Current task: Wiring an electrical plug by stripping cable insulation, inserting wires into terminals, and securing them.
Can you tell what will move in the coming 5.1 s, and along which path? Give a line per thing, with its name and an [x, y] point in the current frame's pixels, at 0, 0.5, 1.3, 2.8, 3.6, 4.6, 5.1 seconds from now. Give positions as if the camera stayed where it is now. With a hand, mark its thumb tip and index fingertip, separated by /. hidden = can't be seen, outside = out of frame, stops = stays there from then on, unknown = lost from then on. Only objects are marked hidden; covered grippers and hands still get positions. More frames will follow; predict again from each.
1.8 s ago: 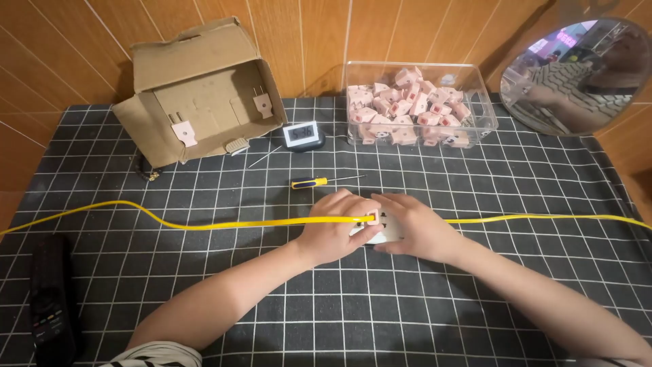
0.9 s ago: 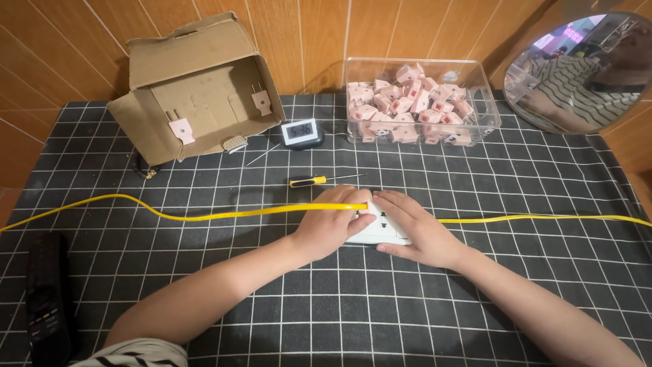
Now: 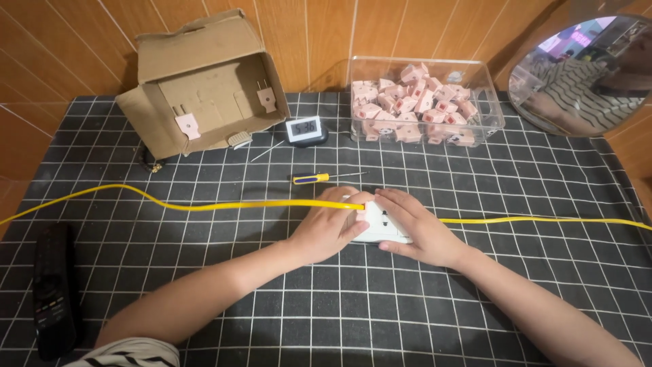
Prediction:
left hand: [367, 223]/[373, 198] [361, 241]/[364, 194] [361, 241]/[365, 188] [361, 241]/[364, 189] [362, 243]/[365, 197] [359, 240]/[361, 185] [362, 242]/[365, 196]
right hand: [377, 246]/[375, 198] [382, 245]/[387, 185] [384, 245]/[385, 189] [382, 246]/[385, 186] [382, 244]/[374, 197] [383, 245]/[389, 182] [382, 245]/[375, 197]

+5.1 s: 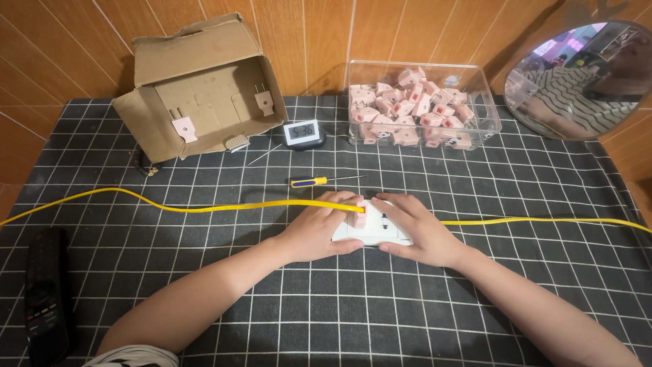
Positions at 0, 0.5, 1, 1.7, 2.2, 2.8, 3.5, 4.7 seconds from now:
right hand: [380, 247]/[373, 199] [380, 248]/[375, 198] [380, 248]/[382, 190] [381, 247]/[378, 193] [380, 247]/[374, 200] [380, 248]/[374, 200] [380, 248]/[384, 189] [382, 248]/[378, 196]

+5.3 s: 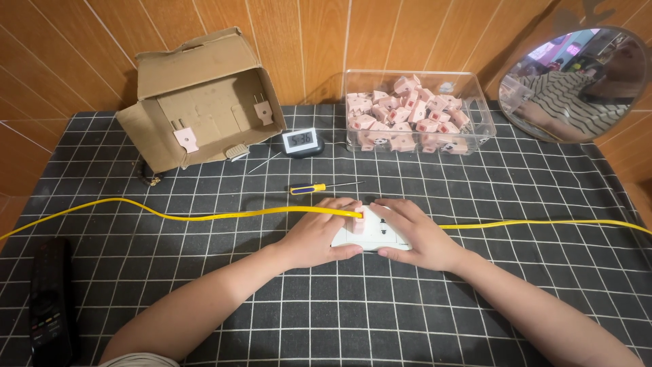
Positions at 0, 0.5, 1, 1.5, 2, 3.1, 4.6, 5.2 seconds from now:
right hand: [378, 253]/[371, 205] [378, 252]/[371, 206] [379, 251]/[372, 205] [378, 251]/[371, 205] [379, 252]/[371, 207] [379, 252]/[377, 198] stops

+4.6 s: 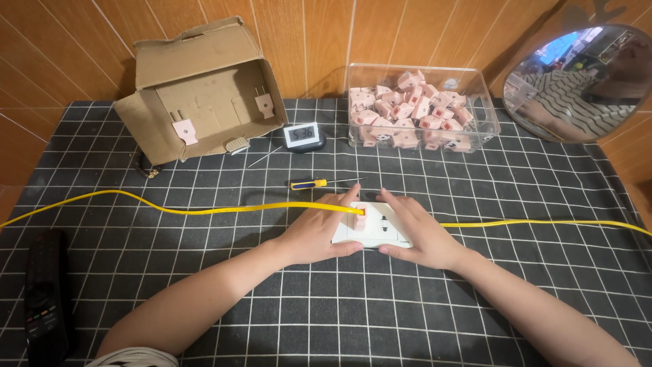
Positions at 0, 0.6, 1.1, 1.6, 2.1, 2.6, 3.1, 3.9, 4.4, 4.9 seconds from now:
left hand: [357, 246]/[359, 190] [358, 245]/[361, 194] [359, 246]/[363, 191] [361, 248]/[363, 202] [359, 246]/[361, 193] [360, 248]/[364, 203] [361, 247]/[363, 205] [358, 247]/[361, 193] [359, 246]/[365, 194] [359, 247]/[364, 197]
right hand: [381, 251]/[382, 192] [381, 250]/[380, 196] [380, 250]/[377, 198] [379, 249]/[372, 202] [380, 250]/[376, 201] [378, 250]/[373, 202] [379, 249]/[373, 204] [379, 250]/[375, 201] stops

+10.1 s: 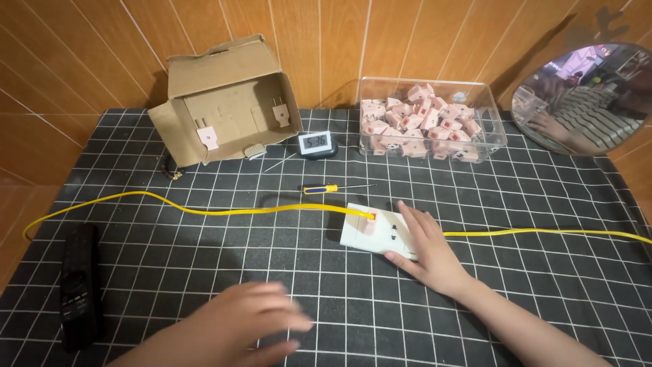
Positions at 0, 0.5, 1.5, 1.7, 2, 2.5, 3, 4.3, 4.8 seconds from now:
pink plug with yellow cable: [369, 223] [369, 223] [367, 214] [396, 223] [403, 226] [377, 224] [391, 215] [404, 205] [402, 206]
white power socket with yellow cord: [381, 230] [381, 232] [383, 232] [385, 232] [394, 237] [434, 226] [537, 207] stops
yellow and blue screwdriver: [329, 189] [329, 189] [329, 189] [329, 189] [329, 189] [329, 189] [329, 189] [352, 189] [354, 206]
left hand: [294, 345]/[310, 324] [362, 253]/[356, 210] [372, 218]/[376, 209] [401, 230]/[400, 216] [405, 235]/[405, 221] [377, 234]/[380, 213] [355, 209]/[380, 216] [348, 195]/[356, 182] [346, 208]/[365, 201]
right hand: [388, 257]/[398, 206] [387, 255]/[388, 209] [388, 255]/[386, 213] [385, 255]/[391, 208] [386, 256]/[393, 213] [442, 257]/[460, 215] [484, 225]/[499, 201] [416, 200]/[394, 190] [414, 201]/[393, 190]

